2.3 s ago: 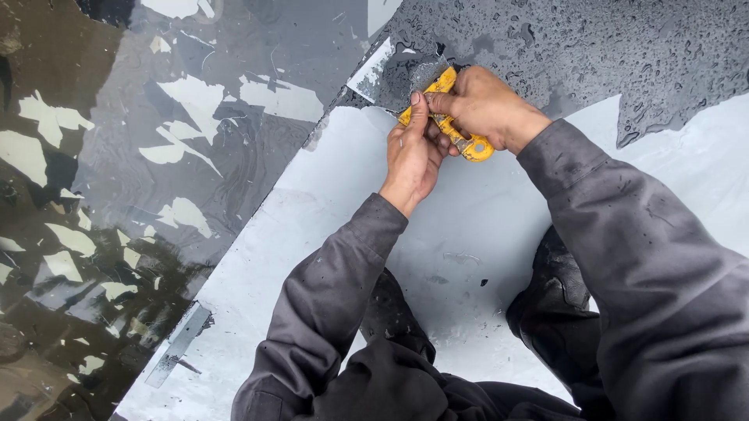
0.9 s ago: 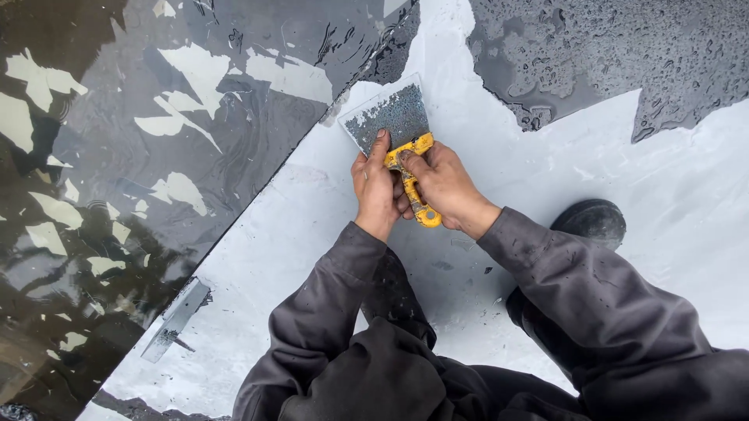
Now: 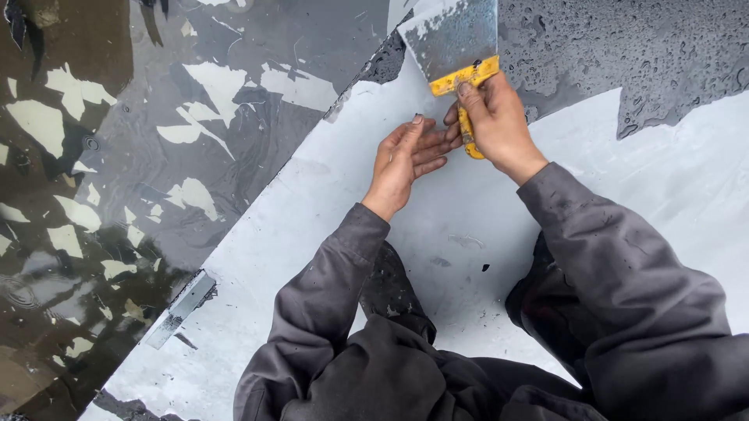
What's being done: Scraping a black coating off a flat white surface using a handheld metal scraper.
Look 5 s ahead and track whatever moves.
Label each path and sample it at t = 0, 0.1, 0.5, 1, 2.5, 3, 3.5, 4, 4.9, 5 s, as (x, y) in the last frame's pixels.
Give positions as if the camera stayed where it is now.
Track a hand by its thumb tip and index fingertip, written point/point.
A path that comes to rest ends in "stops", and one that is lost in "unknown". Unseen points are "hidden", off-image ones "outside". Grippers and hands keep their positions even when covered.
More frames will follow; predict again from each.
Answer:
metal scraper with yellow handle: (460, 64) (492, 53) (470, 54) (460, 52) (406, 47) (491, 74) (449, 73) (475, 131) (400, 70) (413, 76)
left hand: (413, 120)/(432, 130) (424, 131)/(437, 134) (370, 96)/(371, 88) (358, 30)/(355, 17) (345, 32)/(339, 27) (231, 46)/(184, 8) (438, 124)/(448, 135) (439, 129)/(450, 135) (372, 97)/(376, 86) (389, 99)/(400, 93)
right hand: (464, 92)/(461, 90) (490, 71)/(488, 69) (473, 74)/(473, 77) (461, 64)/(457, 76) (399, 66)/(405, 69) (495, 90)/(489, 96) (455, 93)/(451, 99) (484, 145)/(475, 156) (409, 94)/(406, 113) (429, 99)/(422, 103)

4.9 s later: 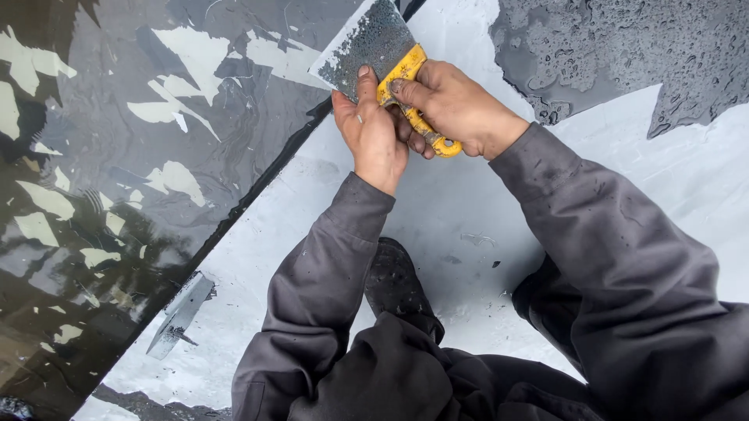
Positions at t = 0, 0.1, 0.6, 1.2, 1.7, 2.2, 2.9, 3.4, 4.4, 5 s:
metal scraper with yellow handle: (389, 70) (402, 76) (491, 81) (392, 92) (510, 97) (425, 106) (388, 138) (410, 167) (404, 71) (402, 65)
left hand: (362, 99)/(365, 87) (378, 101)/(390, 94) (422, 142)/(426, 134) (327, 182)/(339, 182) (432, 164)/(438, 155) (423, 173)/(432, 164) (372, 142)/(387, 157) (396, 153)/(407, 152) (382, 54)/(391, 69) (375, 31)/(386, 46)
right hand: (398, 95)/(397, 114) (419, 99)/(412, 104) (489, 108)/(485, 102) (395, 120)/(395, 118) (507, 121)/(507, 121) (440, 132)/(436, 136) (391, 153)/(394, 173) (419, 152)/(417, 147) (417, 57)/(425, 54) (413, 33)/(418, 31)

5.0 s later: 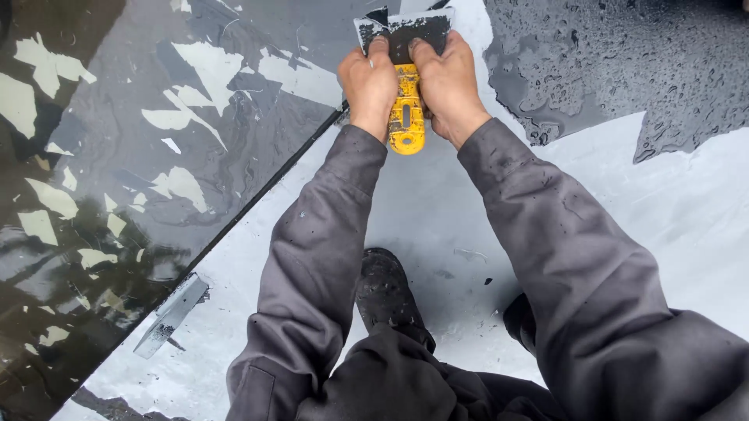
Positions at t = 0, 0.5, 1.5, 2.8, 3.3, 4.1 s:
metal scraper with yellow handle: (405, 68) (399, 191) (389, 145) (346, 196) (273, 200) (396, 168)
left hand: (378, 29)/(388, 45) (373, 161)/(386, 161) (367, 110)/(378, 116) (317, 172)/(336, 167) (261, 164)/(257, 179) (361, 163)/(376, 151)
right hand: (419, 36)/(424, 33) (408, 169)/(411, 161) (400, 121)/(405, 119) (364, 186)/(363, 186) (363, 229)/(364, 229) (400, 201)/(398, 203)

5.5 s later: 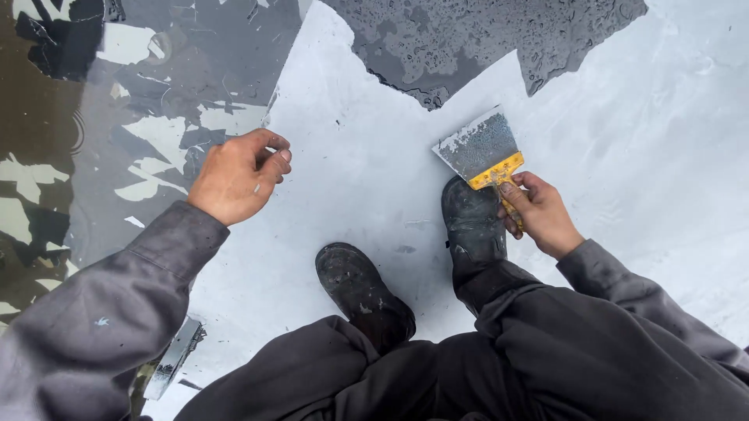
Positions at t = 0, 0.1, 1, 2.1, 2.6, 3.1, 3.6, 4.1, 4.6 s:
metal scraper with yellow handle: (489, 161) (487, 144) (386, 89) (498, 107) (517, 94) (471, 115) (450, 110) (470, 101) (479, 85)
left hand: (286, 159)/(288, 154) (291, 138)/(295, 134) (408, 132)/(396, 89) (433, 99)/(426, 79) (472, 79)/(471, 45) (386, 76)/(375, 56) (383, 90)/(375, 70) (448, 94)/(438, 58) (437, 92)/(425, 68)
right hand: (509, 184)/(503, 187) (498, 175)/(496, 178) (413, 107)/(419, 108) (516, 126)/(509, 135) (533, 118)/(534, 124) (486, 143)/(479, 149) (453, 140)/(449, 146) (479, 127)/(476, 137) (496, 101)/(493, 112)

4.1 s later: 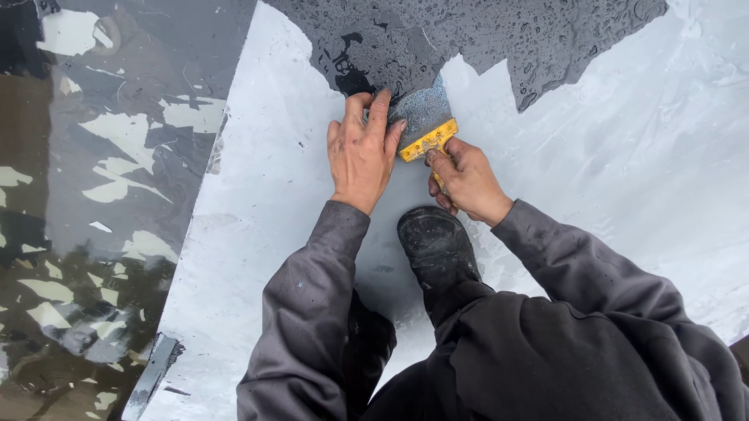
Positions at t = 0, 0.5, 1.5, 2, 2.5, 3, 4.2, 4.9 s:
metal scraper with yellow handle: (424, 129) (431, 113) (395, 145) (419, 148) (403, 115) (397, 105) (443, 192) (403, 93)
broad flake of black coating: (404, 72) (404, 72) (358, 110) hidden hidden hidden hidden hidden
left hand: (400, 124)/(386, 91) (391, 121)/(377, 98) (360, 142)/(321, 114) (204, 143)/(205, 133) (357, 131)/(338, 105) (353, 97)/(347, 97) (436, 214)/(449, 208) (398, 100)/(416, 109)
right hand: (433, 154)/(432, 163) (448, 128)/(447, 138) (417, 170)/(418, 164) (426, 179)/(423, 181) (415, 138)/(413, 141) (407, 136)/(402, 140) (456, 222)/(445, 226) (418, 121)/(413, 132)

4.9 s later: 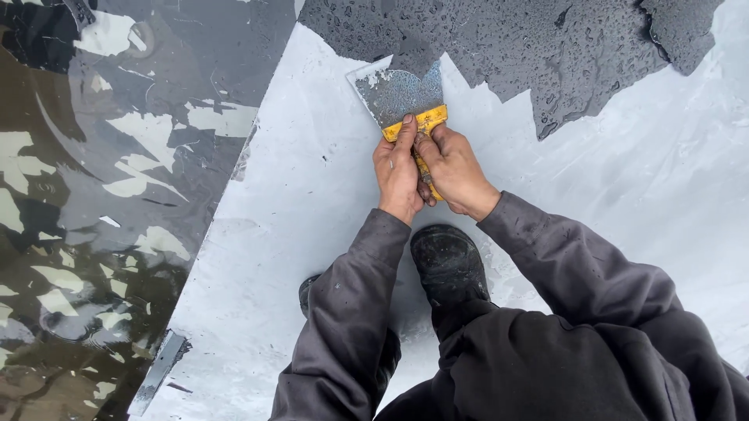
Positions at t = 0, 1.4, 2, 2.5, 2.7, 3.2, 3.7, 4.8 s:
metal scraper with yellow handle: (410, 112) (385, 147) (420, 128) (384, 135) (393, 148) (387, 148) (405, 157) (447, 186)
long strip of black coating: (415, 49) (387, 112) hidden hidden hidden hidden hidden hidden
left hand: (405, 118)/(421, 128) (354, 141)/(313, 132) (219, 124)/(204, 115) (377, 151)/(397, 157) (388, 156)/(405, 167) (381, 152)/(395, 161) (405, 176)/(422, 196) (447, 188)/(457, 204)
right hand: (422, 138)/(416, 148) (405, 175)/(404, 175) (430, 157)/(423, 165) (395, 160)/(388, 166) (403, 177)/(397, 182) (395, 176)/(389, 180) (416, 191)/(407, 196) (458, 211)/(447, 218)

